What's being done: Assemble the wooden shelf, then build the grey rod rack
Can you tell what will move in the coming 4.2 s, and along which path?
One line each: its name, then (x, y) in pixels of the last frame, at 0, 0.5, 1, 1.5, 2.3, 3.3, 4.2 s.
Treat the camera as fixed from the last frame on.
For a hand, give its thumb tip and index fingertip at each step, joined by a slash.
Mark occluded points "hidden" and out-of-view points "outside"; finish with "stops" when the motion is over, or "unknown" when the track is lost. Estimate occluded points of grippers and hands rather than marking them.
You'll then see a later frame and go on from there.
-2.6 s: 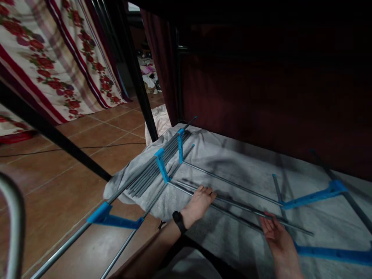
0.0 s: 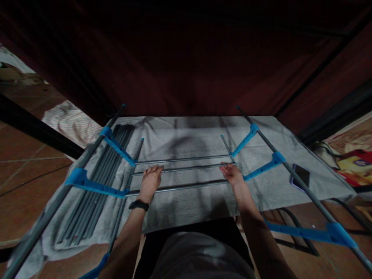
grey metal rod: (185, 168) (184, 168) (184, 168) (183, 168) (193, 168) stops
left hand: (160, 174)/(163, 171) (161, 173)/(163, 170) (161, 174)/(163, 171) (161, 174)/(163, 170) (158, 176)/(165, 172) (166, 174)/(170, 173) (152, 174)/(157, 172)
right hand: (228, 160)/(229, 160) (219, 197)/(215, 193) (220, 195)/(217, 193) (224, 197)/(223, 198) (221, 167)/(220, 167) (223, 165)/(224, 167) unknown

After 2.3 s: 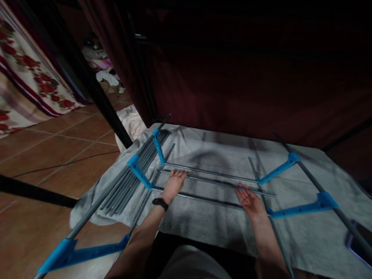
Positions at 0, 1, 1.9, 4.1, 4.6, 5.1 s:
grey metal rod: (215, 182) (218, 184) (217, 184) (204, 174) (222, 170) (215, 170)
left hand: (181, 179)/(188, 177) (189, 180)/(191, 180) (177, 177)/(181, 175) (172, 173)/(172, 170) unknown

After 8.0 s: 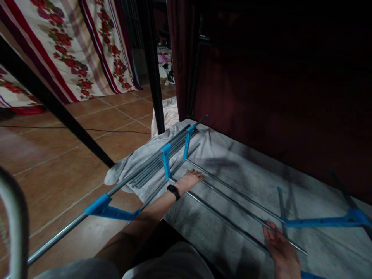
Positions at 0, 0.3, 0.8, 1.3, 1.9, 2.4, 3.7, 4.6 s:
grey metal rod: (235, 203) (233, 201) (229, 198) (223, 191) (222, 190) (221, 189) (226, 197) (226, 196)
left hand: (198, 180)/(202, 184) (200, 181)/(205, 184) (201, 182)/(204, 183) (203, 181)/(204, 181) (204, 181)/(204, 179) (202, 180)/(203, 179) (204, 186)/(205, 186) (204, 183)/(205, 185)

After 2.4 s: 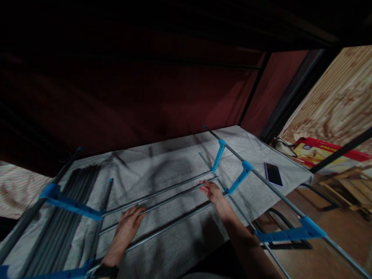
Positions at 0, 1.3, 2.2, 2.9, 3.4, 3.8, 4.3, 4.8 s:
grey metal rod: (166, 201) (176, 201) stops

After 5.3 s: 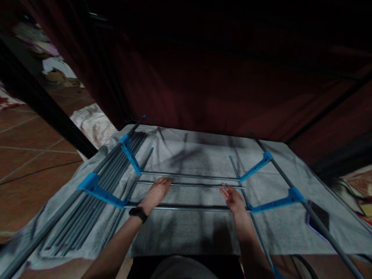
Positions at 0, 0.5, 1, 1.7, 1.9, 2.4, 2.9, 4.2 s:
right hand: (227, 186)/(228, 187) (227, 184)/(230, 187) (228, 186)/(229, 187) (229, 187)/(229, 188) (230, 187)/(230, 188) (230, 189)/(230, 188) (235, 186)/(235, 189) (233, 191)/(233, 188)

